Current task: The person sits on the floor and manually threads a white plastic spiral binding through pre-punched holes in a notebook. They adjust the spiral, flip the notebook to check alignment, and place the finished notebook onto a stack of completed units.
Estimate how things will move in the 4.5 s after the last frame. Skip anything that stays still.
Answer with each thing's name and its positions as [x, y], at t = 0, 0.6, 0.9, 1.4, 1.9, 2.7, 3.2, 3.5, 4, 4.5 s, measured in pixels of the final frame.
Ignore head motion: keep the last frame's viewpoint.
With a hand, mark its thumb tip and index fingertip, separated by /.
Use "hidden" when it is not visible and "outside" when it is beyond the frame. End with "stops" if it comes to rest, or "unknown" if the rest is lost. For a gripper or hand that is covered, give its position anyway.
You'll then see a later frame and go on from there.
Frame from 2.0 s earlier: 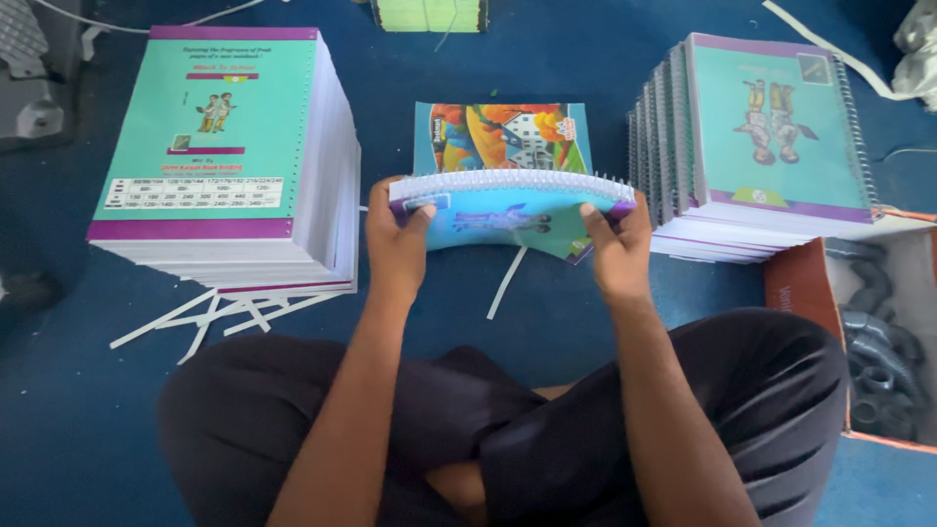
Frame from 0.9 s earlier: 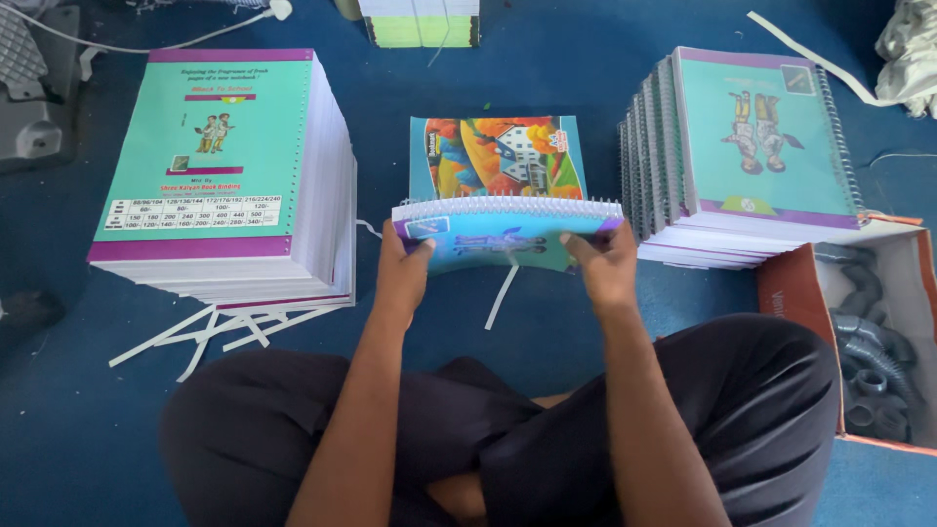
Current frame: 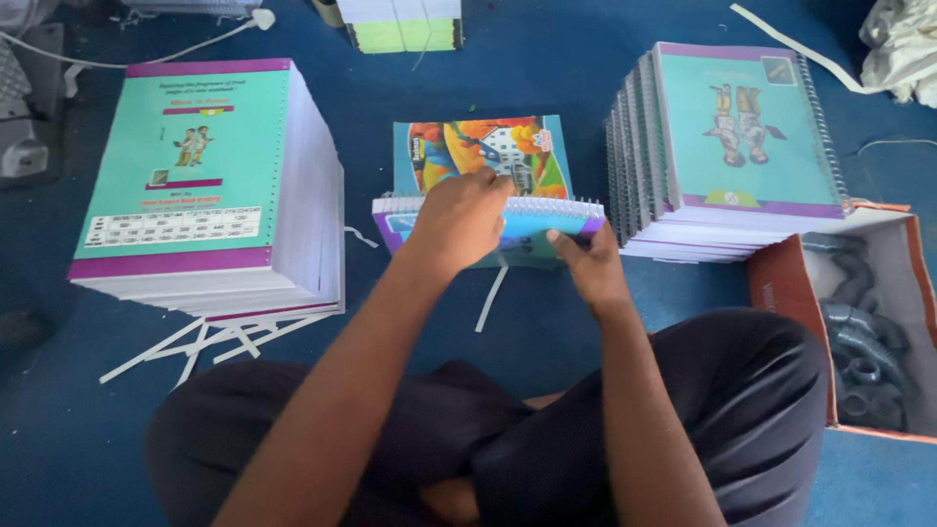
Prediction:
teal spiral-bound notebook: [509, 231] [512, 229] [490, 241] [552, 132] [695, 102] [740, 133] [736, 132] [738, 124] [739, 126] [747, 133]
left hand: [497, 216]/[502, 193] [498, 229]/[503, 210] [487, 221]/[493, 192] [527, 91]/[524, 75] [662, 59]/[651, 66] [686, 109]/[681, 106] [688, 106]/[681, 108] [677, 114]/[667, 106] [686, 116]/[676, 113] [556, 160]/[550, 158]
right hand: [551, 235]/[565, 214] [558, 232]/[576, 209] [601, 225]/[609, 215] [614, 188]/[587, 166] [793, 126]/[775, 114] [820, 147]/[827, 137] [840, 137]/[869, 121] [829, 142]/[840, 136] [846, 135]/[872, 136] [739, 118]/[770, 95]

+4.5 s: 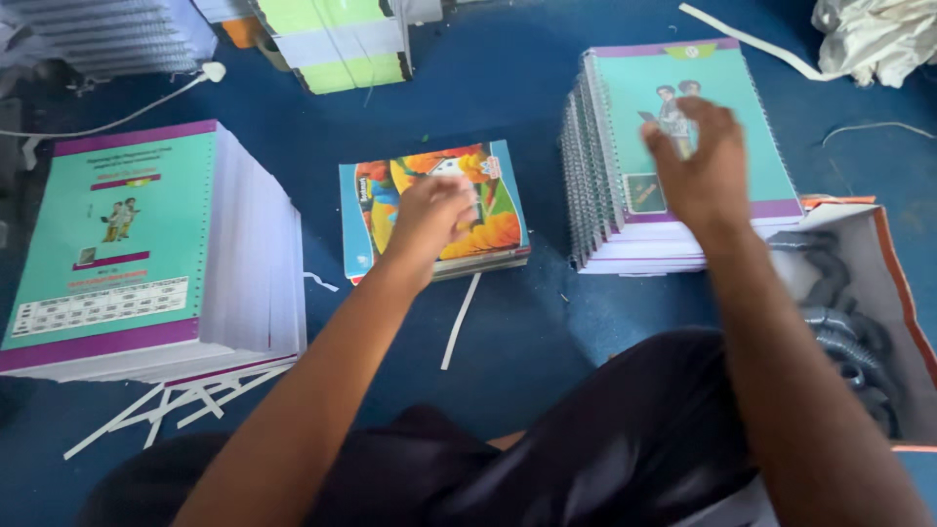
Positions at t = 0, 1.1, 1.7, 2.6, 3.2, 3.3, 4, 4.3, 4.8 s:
left hand: [470, 192]/[470, 188] [352, 272]/[346, 255] [205, 205]/[157, 194] [224, 238]/[154, 200] [229, 251]/[159, 216] [229, 253]/[162, 215] [235, 257]/[176, 198] [237, 264]/[182, 206] [236, 256]/[178, 204]
right hand: [650, 129]/[681, 101] [452, 253]/[456, 220] [450, 255]/[451, 219] [445, 263]/[450, 227] [445, 270]/[450, 231] stops

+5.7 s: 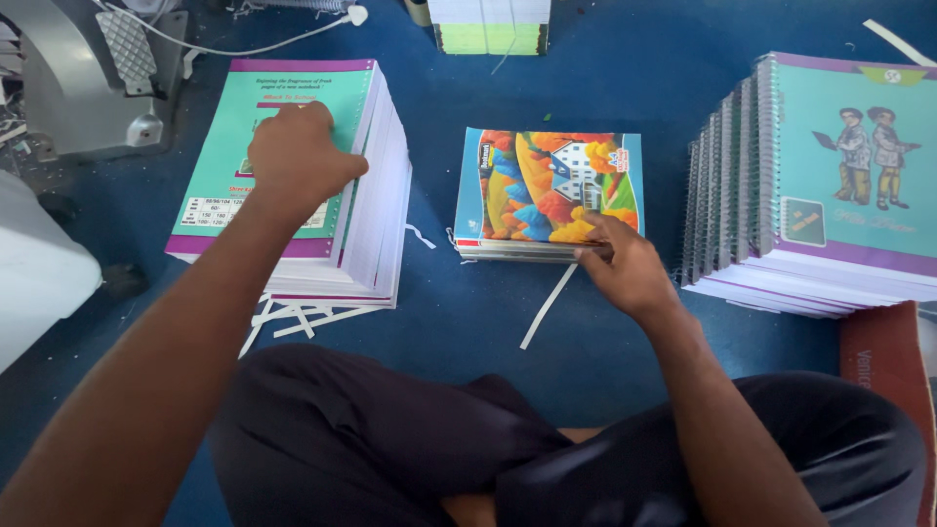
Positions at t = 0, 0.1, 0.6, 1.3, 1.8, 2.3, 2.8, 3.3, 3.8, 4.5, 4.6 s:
teal hole-punched unbound notebook: [271, 152] [270, 152] [273, 154] [255, 152] [245, 145] [334, 121] [529, 102] [496, 196] [513, 201] [514, 224] [514, 225]
left hand: [358, 169]/[324, 136] [354, 165]/[322, 133] [346, 152]/[308, 111] [344, 145]/[301, 99] [361, 148]/[308, 105] [337, 125]/[321, 121] [417, 110]/[486, 147] [349, 143]/[478, 175] [456, 199]/[474, 190] [462, 215]/[470, 215] [467, 223]/[473, 217]
right hand: [579, 252]/[590, 212] [580, 252]/[589, 212] [573, 222]/[574, 198] [305, 187]/[307, 201] [298, 194]/[291, 191] [413, 162]/[409, 151] [619, 140]/[623, 121] [659, 229]/[616, 185] [615, 232]/[580, 197] [594, 282]/[563, 246] [591, 292]/[560, 246]

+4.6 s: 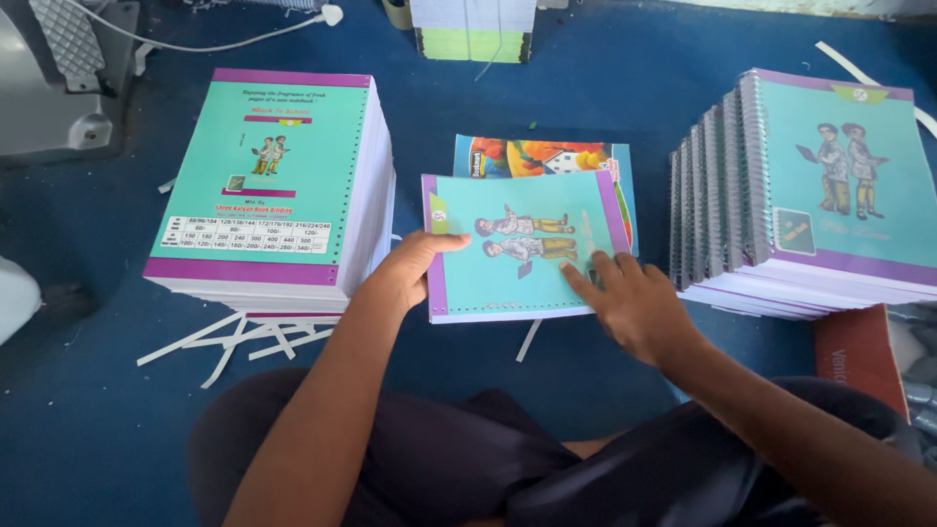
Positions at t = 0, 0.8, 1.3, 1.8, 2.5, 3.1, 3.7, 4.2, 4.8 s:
teal hole-punched unbound notebook: [526, 243] [538, 236] [550, 224] [569, 162] stops
left hand: [467, 237]/[469, 230] [476, 233]/[478, 215] [480, 224]/[482, 204] [484, 185]/[480, 163] [470, 187]/[446, 142] [468, 185]/[461, 169] [472, 185]/[458, 157] [468, 191]/[462, 168] [472, 191]/[464, 169]
right hand: [594, 307]/[564, 262] [623, 224]/[640, 243] [638, 221]/[628, 221] [645, 190]/[648, 172] [652, 188]/[655, 155] [638, 191]/[650, 158] [642, 194]/[653, 162] [637, 188]/[647, 164] [631, 195]/[642, 166]

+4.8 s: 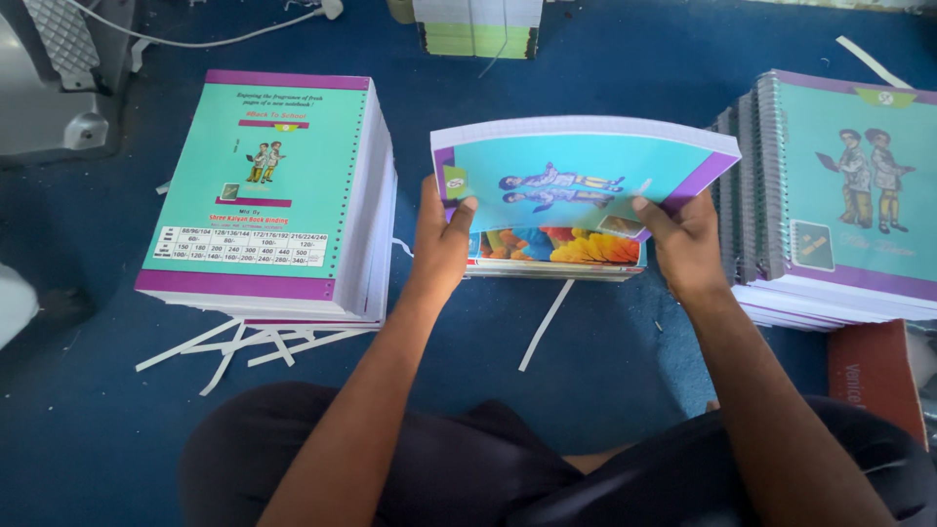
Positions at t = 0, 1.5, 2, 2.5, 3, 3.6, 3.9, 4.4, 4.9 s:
teal hole-punched unbound notebook: [571, 176] [563, 212] [563, 214] stops
left hand: [473, 199]/[464, 175] [483, 210]/[470, 186] [483, 209]/[476, 190] [484, 211]/[471, 188] [482, 212]/[469, 195] [482, 219]/[448, 183] [540, 235]/[526, 202] [540, 279]/[528, 233] [540, 280]/[528, 233]
right hand: [638, 203]/[649, 172] [632, 216]/[638, 209] [629, 219]/[635, 214] [628, 221]/[665, 196] [622, 223]/[677, 188] [625, 222]/[651, 189] [624, 223]/[645, 196] [620, 216]/[647, 183] [586, 291]/[617, 216]

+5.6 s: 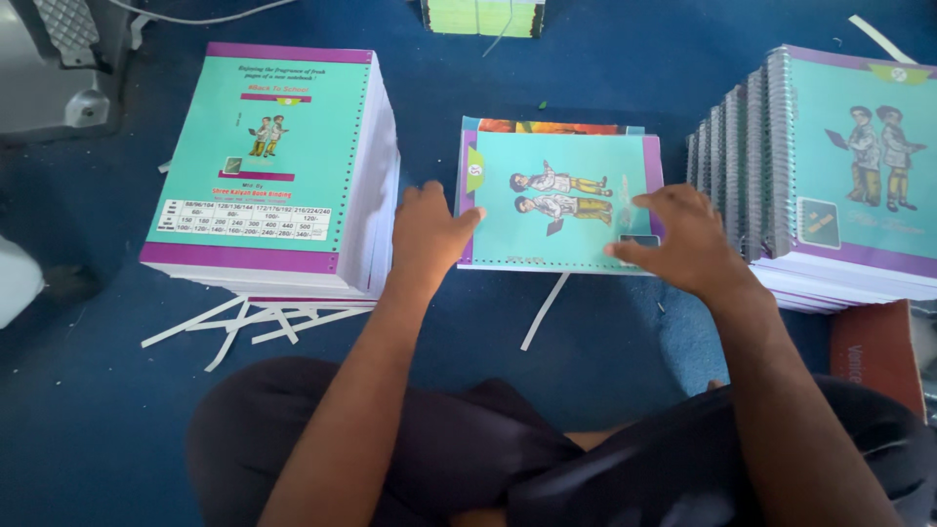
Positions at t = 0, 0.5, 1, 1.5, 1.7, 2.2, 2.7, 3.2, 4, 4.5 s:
left hand: [479, 214]/[442, 198] [480, 226]/[462, 224] [480, 225]/[461, 222] [483, 225]/[462, 225] [480, 215]/[455, 212] [530, 200]/[511, 171] [608, 219]/[603, 192] [633, 257]/[636, 229] [610, 264]/[609, 237] [608, 263]/[605, 239]
right hand: [612, 254]/[644, 201] [619, 242]/[659, 216] [619, 242]/[658, 217] [619, 244]/[661, 211] [621, 233]/[666, 187] [658, 210]/[671, 173] [926, 206]/[929, 185] outside [910, 378]/[923, 377] [901, 394]/outside

